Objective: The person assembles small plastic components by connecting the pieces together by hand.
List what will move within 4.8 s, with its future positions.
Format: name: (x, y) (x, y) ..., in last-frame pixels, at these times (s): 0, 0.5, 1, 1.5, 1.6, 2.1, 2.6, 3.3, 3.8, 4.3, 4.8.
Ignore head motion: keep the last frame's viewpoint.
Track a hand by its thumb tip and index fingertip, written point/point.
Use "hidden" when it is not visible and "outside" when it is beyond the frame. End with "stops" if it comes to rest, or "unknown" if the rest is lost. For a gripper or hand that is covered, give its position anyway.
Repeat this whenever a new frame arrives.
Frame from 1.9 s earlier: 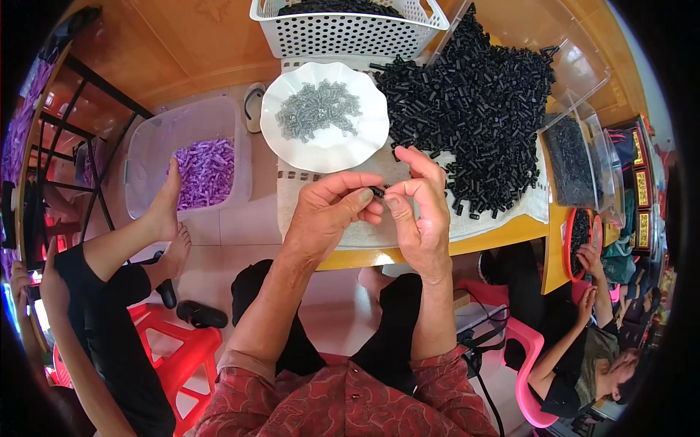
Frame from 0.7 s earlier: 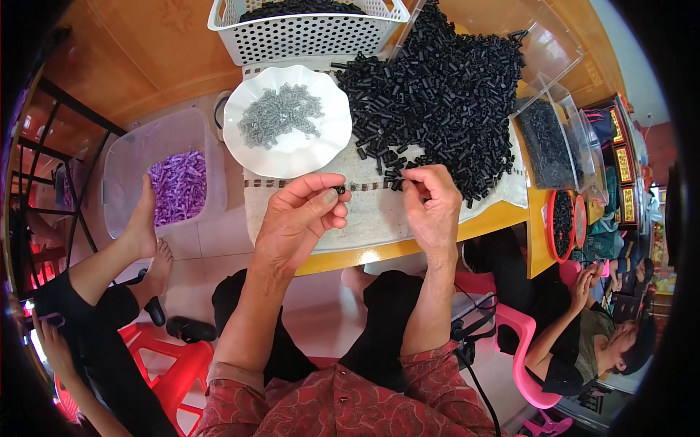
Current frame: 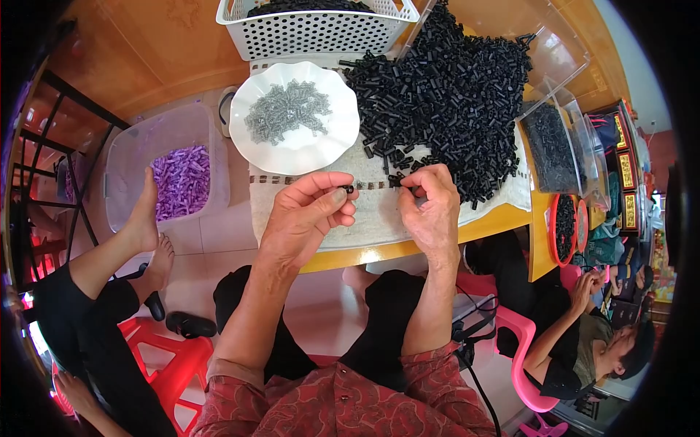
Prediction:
small black plastic clip half: (348, 189) (351, 191) (355, 194) (357, 195) (356, 195) (353, 191) (355, 191) (353, 201) (354, 210) (354, 207) (356, 201)
small black plastic clip half: (395, 180) (395, 180) (395, 180) (391, 180) (388, 179) (368, 193) (363, 194) (359, 202) (361, 213) (360, 211) (360, 206)
right hand: (408, 192)/(409, 184) (420, 180)/(419, 173) (412, 176)/(414, 172) (402, 178)/(406, 175) (393, 185)/(398, 179) (372, 203)/(378, 191) (371, 205)/(373, 194) (369, 209)/(372, 202) (366, 221)/(371, 197) (363, 222)/(358, 191) (364, 218)/(366, 194)

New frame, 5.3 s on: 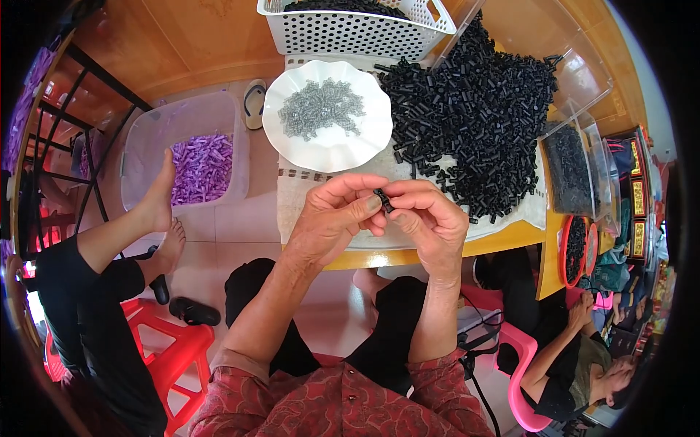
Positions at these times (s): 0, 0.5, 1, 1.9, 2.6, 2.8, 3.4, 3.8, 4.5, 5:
left hand: (372, 201)/(384, 180) (369, 198)/(378, 180) (367, 198)/(379, 181) (364, 194)/(376, 177) (376, 201)/(379, 158) (376, 203)/(385, 166) (394, 229)/(391, 173) (388, 226)/(387, 176) (383, 218)/(385, 176) (371, 193)/(382, 167)
right hand: (393, 213)/(395, 203) (392, 212)/(397, 201) (390, 213)/(395, 204) (383, 207)/(393, 199) (389, 215)/(388, 178) (389, 214)/(387, 182) (388, 216)/(395, 185) (385, 216)/(392, 187) (385, 212)/(394, 192) (398, 203)/(402, 185)

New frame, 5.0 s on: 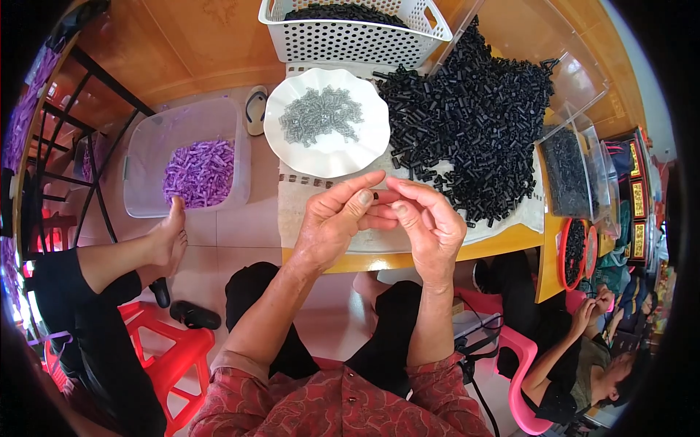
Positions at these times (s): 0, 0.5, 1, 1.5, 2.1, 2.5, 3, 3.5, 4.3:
small black plastic clip half: (375, 196) (376, 201) (379, 198) (377, 197) (364, 161) hidden hidden hidden hidden
small black plastic clip half: (377, 197) (381, 201) (383, 200) (381, 199) (367, 161) hidden hidden hidden hidden
left hand: (369, 197)/(380, 172) (360, 186)/(381, 171) (370, 202)/(380, 187) (369, 201)/(378, 188) (351, 162)/(357, 150) outside (362, 176)/(360, 160) (365, 192)/(366, 178) (253, 187)/(256, 183)
right hand: (395, 207)/(399, 189) (386, 207)/(390, 194) (389, 209)/(396, 196) (387, 206)/(391, 195) (424, 187)/(423, 184) (462, 179)/(457, 171) (416, 189)/(427, 184) (423, 191)/(427, 188) (447, 185)/(449, 176)

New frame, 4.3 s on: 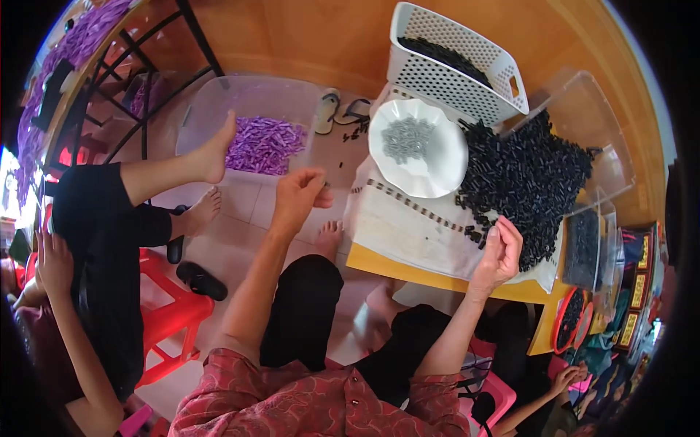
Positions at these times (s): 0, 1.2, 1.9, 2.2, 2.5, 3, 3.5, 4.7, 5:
small black plastic clip half: hidden hidden (470, 230) (470, 230) (470, 230) (470, 230) (467, 233) (435, 199) (440, 203)
left hand: (329, 180)/(330, 178) (347, 425)/(394, 401) outside (544, 418)/(539, 407) (514, 402)/(495, 413) (422, 210)/(447, 225) (443, 223)/(443, 219) (429, 198)/(441, 190) (433, 201)/(446, 194)
right hand: (494, 231)/(498, 224) (512, 233)/(515, 223) (502, 235)/(505, 230) (474, 239)/(482, 236) (468, 242)/(479, 233) (466, 241)/(477, 230) (467, 238)/(475, 232) (447, 234)/(443, 222) (445, 234)/(442, 222)

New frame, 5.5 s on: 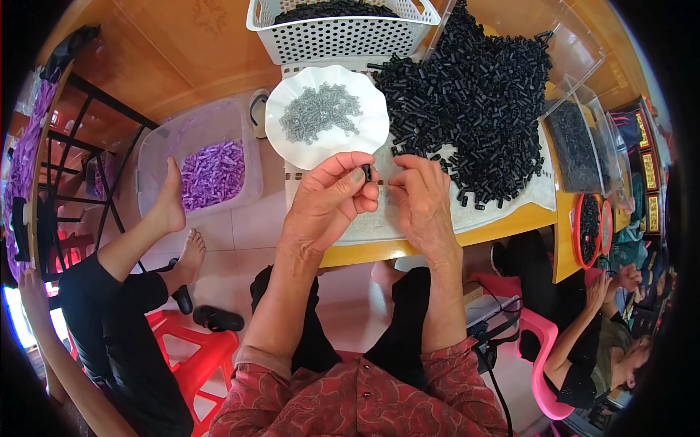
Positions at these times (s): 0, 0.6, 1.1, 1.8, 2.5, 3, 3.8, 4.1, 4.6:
small black plastic clip half: (366, 173) (376, 172) (385, 178) (393, 181) (382, 178) (385, 179) (388, 180) (388, 179) (383, 175)
small black plastic clip half: hidden hidden hidden hidden (421, 182) (426, 178) (417, 184) (408, 184) (403, 186)
left hand: (356, 172)/(369, 158) (364, 173)/(376, 156) (371, 178)/(381, 159) (380, 182)/(391, 166) (370, 175)/(381, 162) (373, 174)/(384, 164) (377, 178)/(388, 167) (374, 178)/(387, 164) (371, 174)/(383, 163)
right hand: (400, 192)/(399, 183) (401, 187)/(407, 181) (394, 190)/(401, 183) (403, 188)/(410, 182) (431, 187)/(429, 179) (430, 183)/(429, 179) (422, 189)/(419, 173) (414, 193)/(413, 174) (407, 195)/(410, 184)

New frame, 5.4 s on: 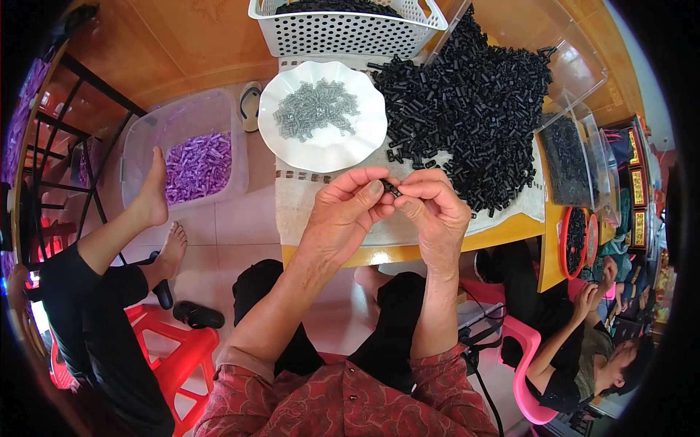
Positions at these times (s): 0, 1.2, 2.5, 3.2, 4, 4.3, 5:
small black plastic clip half: (387, 186) (386, 190) (383, 190) (385, 194) (384, 203) (386, 204) (391, 198)
small black plastic clip half: (396, 192) (391, 196) (390, 195) (390, 197) (387, 208) (388, 208) (393, 201)
left hand: (374, 184)/(384, 171) (375, 193)/(383, 175) (372, 193)/(380, 173) (376, 194)/(385, 180) (380, 203)/(388, 167) (381, 203)/(391, 171) (394, 228)/(398, 176)
right hand: (400, 198)/(403, 191) (390, 198)/(402, 197) (389, 199)/(403, 195) (387, 200)/(403, 197) (374, 221)/(388, 182) (377, 220)/(391, 188) (387, 209)/(400, 187)

